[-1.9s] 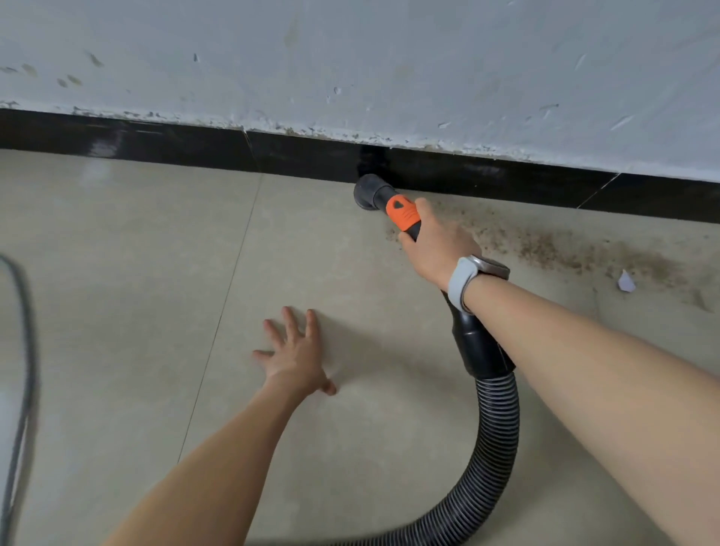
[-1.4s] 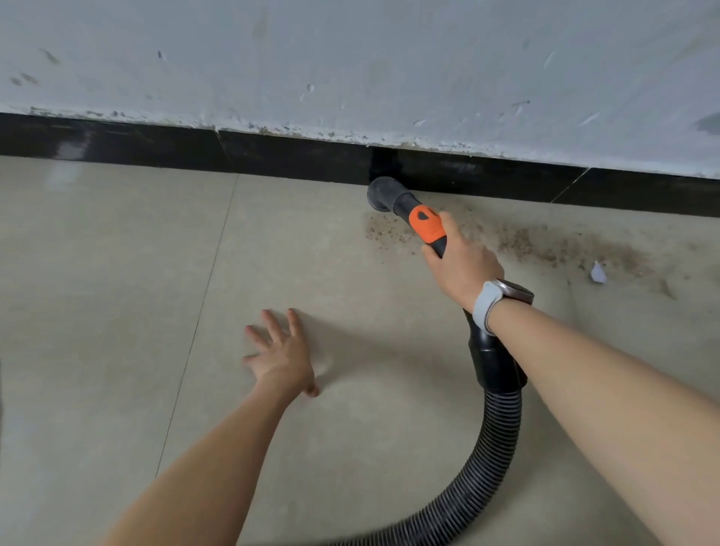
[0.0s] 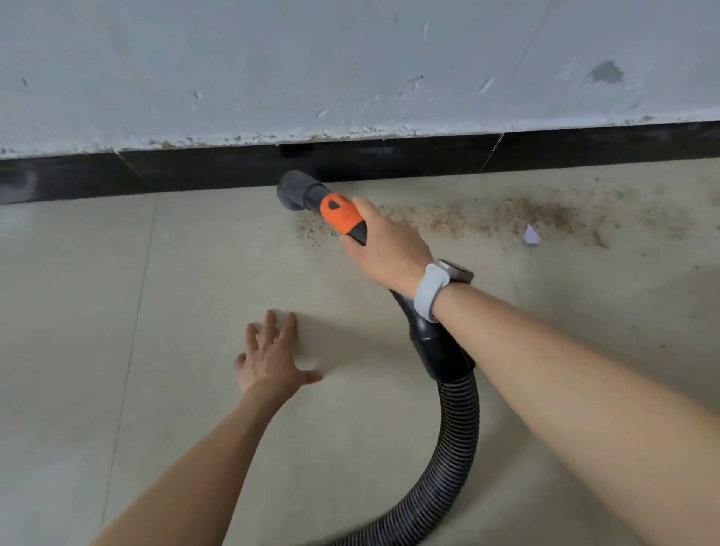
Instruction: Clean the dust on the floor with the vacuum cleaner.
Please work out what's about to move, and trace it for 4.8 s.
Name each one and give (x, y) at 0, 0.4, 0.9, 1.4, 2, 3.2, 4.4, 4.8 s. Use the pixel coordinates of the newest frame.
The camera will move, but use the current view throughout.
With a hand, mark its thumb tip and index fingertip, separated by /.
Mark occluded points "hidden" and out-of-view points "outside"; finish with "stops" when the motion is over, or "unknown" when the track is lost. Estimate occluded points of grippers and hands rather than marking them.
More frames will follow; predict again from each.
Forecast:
black vacuum hose and nozzle with orange collar: (357, 230) (335, 251) (424, 241) (537, 251) (476, 274) (368, 301) (449, 383) (462, 362)
left hand: (320, 372)/(291, 310) (319, 372)/(289, 313) (318, 373)/(288, 314) (338, 369)/(317, 301) (395, 285)/(392, 294) (353, 266)/(352, 275) (429, 335)/(421, 343) (450, 318)/(440, 323)
right hand: (346, 230)/(352, 198) (324, 252)/(327, 217) (407, 243)/(414, 219) (524, 251)/(538, 229) (461, 278)/(467, 233) (365, 331)/(391, 339) (448, 420)/(470, 433) (454, 396)/(474, 407)

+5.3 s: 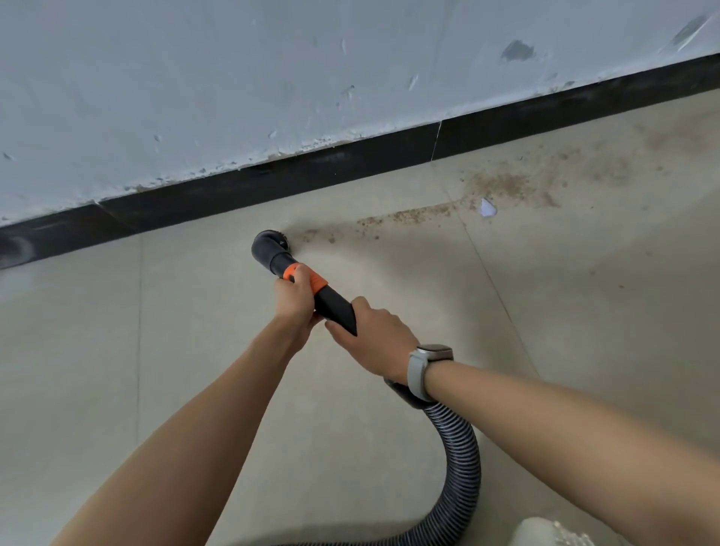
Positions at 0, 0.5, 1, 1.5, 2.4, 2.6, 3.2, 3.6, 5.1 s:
black vacuum hose and nozzle with orange collar: (325, 296) (370, 300) (331, 288) (302, 277) (463, 267) (491, 261) (554, 279) (529, 253) (442, 308)
left hand: (306, 274)/(310, 279) (346, 268)/(346, 277) (314, 261)/(321, 269) (286, 251)/(298, 260) (436, 240)/(428, 253) (461, 232)/(452, 245) (525, 239)/(514, 245) (509, 216)/(494, 224) (404, 277)/(396, 282)
right hand: (328, 320)/(355, 323) (366, 323)/(389, 332) (319, 312)/(348, 321) (288, 298)/(319, 308) (479, 281)/(488, 292) (507, 273)/(515, 285) (559, 298)/(562, 306) (531, 269)/(539, 282) (449, 329)/(464, 331)

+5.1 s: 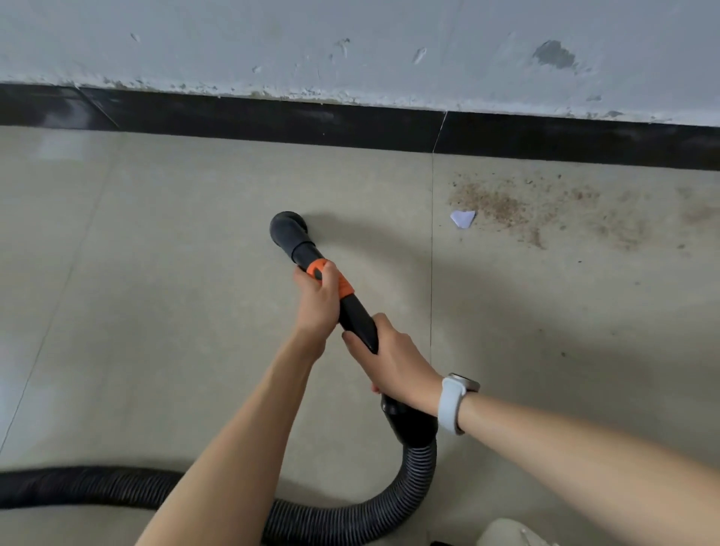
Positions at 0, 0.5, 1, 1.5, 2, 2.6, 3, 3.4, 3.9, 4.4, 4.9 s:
black vacuum hose and nozzle with orange collar: (351, 307) (407, 348) (441, 254) (369, 260) (289, 362) (334, 368) (345, 318) (373, 368) (350, 381) (336, 350) (339, 368)
left hand: (328, 263)/(323, 265) (401, 293)/(388, 288) (416, 374)/(392, 347) (288, 352)/(304, 314) (286, 382)/(270, 384) (329, 382)/(309, 378) (343, 332)/(322, 343) (367, 380)/(347, 371) (339, 407)/(333, 383) (335, 364)/(313, 364) (338, 385)/(318, 382)
right hand: (340, 330)/(361, 337) (389, 365)/(399, 371) (417, 258)/(425, 270) (398, 193)/(394, 213) (317, 296)/(316, 310) (372, 311)/(368, 324) (377, 261)/(375, 278) (425, 323)/(417, 333) (401, 323)/(391, 338) (375, 292)/(369, 308) (377, 307)/(371, 320)

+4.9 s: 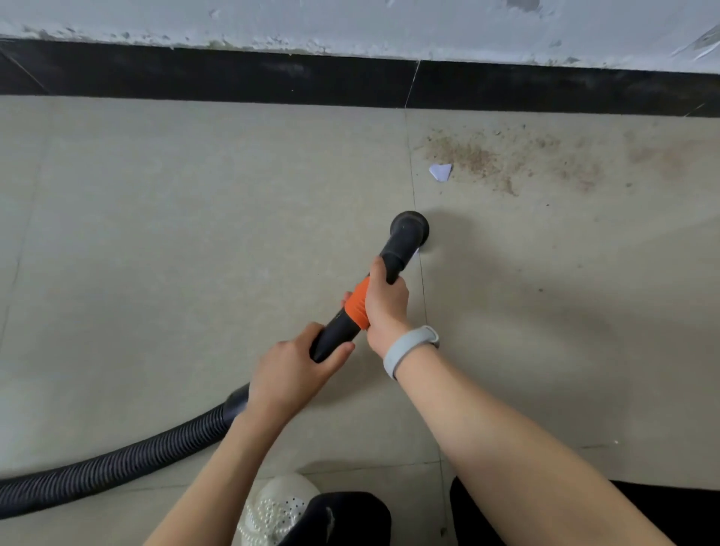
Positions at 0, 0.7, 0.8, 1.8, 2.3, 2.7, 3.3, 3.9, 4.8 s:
black vacuum hose and nozzle with orange collar: (343, 325) (285, 402) (266, 414) (351, 311) (367, 251) (388, 228) (384, 209) (320, 249) (360, 203)
left hand: (346, 339)/(324, 341) (292, 415)/(263, 429) (277, 425)/(247, 444) (357, 319)/(329, 330) (385, 250)/(360, 273) (410, 230)/(384, 250) (396, 208)/(384, 234) (335, 240)/(327, 279) (375, 196)/(354, 230)
right hand: (373, 263)/(367, 277) (305, 324)/(309, 344) (281, 335)/(289, 353) (382, 257)/(377, 276) (392, 193)/(382, 223) (409, 170)/(402, 205) (406, 150)/(404, 179) (321, 177)/(319, 218) (379, 141)/(373, 171)

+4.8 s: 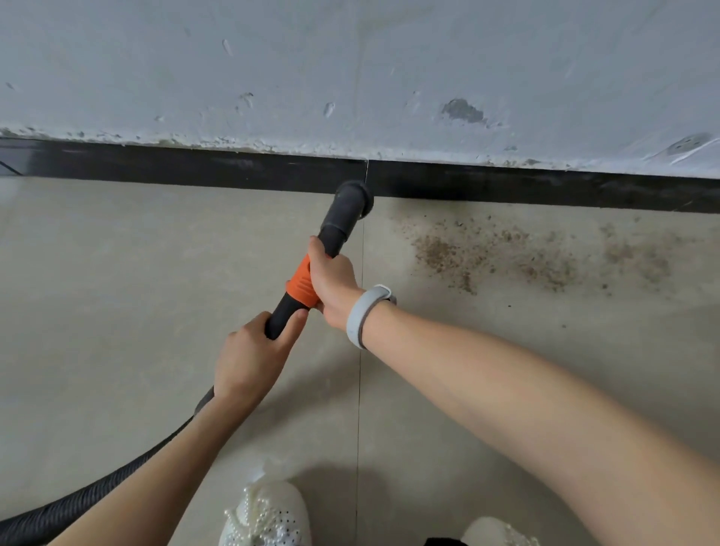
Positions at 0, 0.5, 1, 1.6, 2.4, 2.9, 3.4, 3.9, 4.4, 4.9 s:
black vacuum hose and nozzle with orange collar: (289, 306) (320, 288) (338, 313) (303, 299) (298, 289) (362, 301) (297, 355) (355, 360) (357, 346) (325, 349)
left hand: (298, 306)/(277, 337) (332, 289)/(309, 318) (346, 317)/(320, 344) (314, 301)/(291, 331) (308, 291)/(287, 319) (369, 307)/(342, 327) (301, 361)/(281, 389) (361, 369)/(334, 382) (364, 352)/(330, 368) (330, 355)/(305, 379)
right hand: (315, 242)/(317, 265) (336, 229)/(338, 254) (363, 258)/(359, 280) (322, 240)/(319, 262) (315, 228)/(316, 253) (394, 246)/(387, 268) (328, 301)/(328, 317) (399, 320)/(390, 333) (402, 303)/(392, 317) (360, 297)/(357, 314)

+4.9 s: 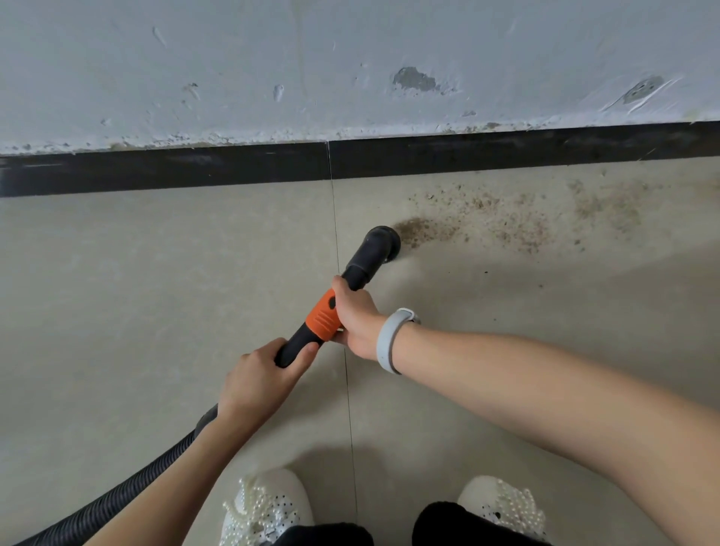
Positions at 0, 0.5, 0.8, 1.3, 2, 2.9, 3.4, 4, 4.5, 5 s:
black vacuum hose and nozzle with orange collar: (306, 335) (355, 308) (391, 295) (421, 292) (336, 331) (434, 248) (346, 294) (368, 264) (433, 244) (315, 274)
left hand: (310, 340)/(288, 367) (361, 313)/(335, 336) (401, 301)/(374, 320) (418, 308)/(388, 320) (335, 348)/(316, 369) (427, 269)/(399, 274) (344, 312)/(321, 327) (366, 280)/(339, 290) (431, 261)/(401, 261) (312, 289)/(286, 305)
right hand: (335, 281)/(336, 298) (384, 260)/(379, 275) (423, 249)/(415, 264) (436, 240)/(433, 257) (345, 279)/(349, 286) (442, 207)/(442, 221) (357, 243)/(359, 251) (380, 219)/(381, 230) (448, 202)/(444, 217) (324, 227)/(327, 238)

